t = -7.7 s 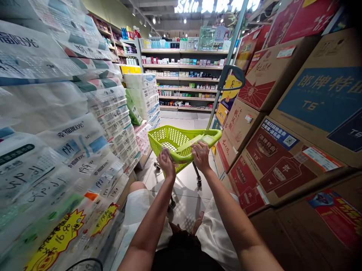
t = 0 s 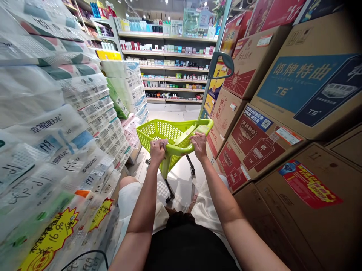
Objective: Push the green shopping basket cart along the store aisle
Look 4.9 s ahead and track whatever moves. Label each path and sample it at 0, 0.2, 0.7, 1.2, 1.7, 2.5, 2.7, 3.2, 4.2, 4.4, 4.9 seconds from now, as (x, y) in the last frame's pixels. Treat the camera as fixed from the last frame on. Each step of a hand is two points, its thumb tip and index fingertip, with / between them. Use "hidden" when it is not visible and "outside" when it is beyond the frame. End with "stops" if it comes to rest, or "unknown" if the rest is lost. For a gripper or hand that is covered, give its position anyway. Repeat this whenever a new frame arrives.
small pinkish-grey cloth: (167, 147) (167, 144) (164, 142) (159, 142) (161, 145) (146, 144) (143, 144) (140, 147) (147, 150) (141, 148) (159, 150)
right hand: (194, 140)/(190, 145) (199, 140)/(195, 146) (192, 141)/(194, 147) (199, 139)/(200, 145) (206, 137)/(206, 144) (207, 137)/(207, 144) (206, 137)/(207, 144) (206, 137)/(207, 145) (203, 142)/(206, 147) stops

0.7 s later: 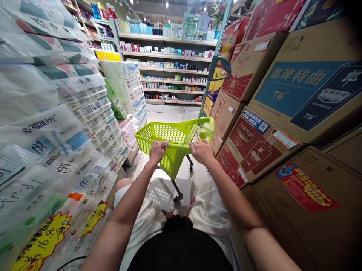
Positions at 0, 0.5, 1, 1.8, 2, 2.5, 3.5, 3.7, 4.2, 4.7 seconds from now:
small pinkish-grey cloth: (162, 144) (157, 144) (159, 147) (144, 146) (140, 146) (137, 149) (145, 152) (138, 150) (156, 152) (175, 154)
left hand: (165, 147)/(167, 145) (162, 144)/(163, 144) (161, 146)/(162, 145) (146, 147)/(148, 146) (143, 146)/(144, 146) (138, 149)/(140, 146) (142, 153)/(143, 151) (141, 152)/(141, 151) unknown
right hand: (190, 144)/(192, 150) (197, 142)/(198, 148) (204, 140)/(204, 147) (205, 140)/(205, 147) (205, 139)/(205, 147) (204, 140)/(205, 147) (201, 145)/(204, 150) stops

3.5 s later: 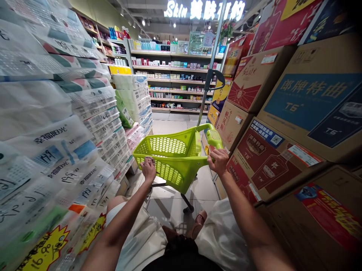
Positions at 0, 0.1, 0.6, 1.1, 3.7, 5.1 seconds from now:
small pinkish-grey cloth: (149, 161) (143, 159) (161, 162) (181, 165) (187, 172) (176, 175)
right hand: (208, 156)/(211, 161) (208, 156)/(211, 161) (208, 157)/(211, 162) (207, 157)/(210, 162) (205, 159)/(204, 165) (205, 159)/(205, 165)

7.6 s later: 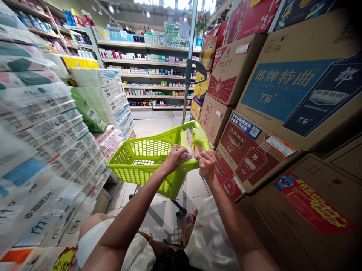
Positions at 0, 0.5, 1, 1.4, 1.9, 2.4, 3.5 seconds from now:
green shopping basket cart: (158, 160) (156, 153) (155, 149) (154, 148) (153, 154) (153, 158) (145, 165)
small pinkish-grey cloth: (186, 156) (180, 137) (181, 136) (181, 138) (181, 138) (173, 129) hidden
left hand: (183, 157)/(188, 155) (182, 138)/(182, 138) (184, 135)/(182, 136) (183, 138)/(182, 138) (179, 140)/(183, 137) (172, 131)/(175, 129) unknown
right hand: (199, 160)/(196, 163) (201, 155)/(198, 158) (198, 154)/(196, 156) (200, 154)/(197, 155) (202, 147)/(202, 152) (197, 144)/(197, 150) (194, 143)/(194, 150)

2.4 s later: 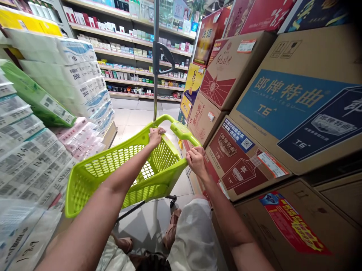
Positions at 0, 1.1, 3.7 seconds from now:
green shopping basket cart: (135, 169) (124, 179) (123, 178)

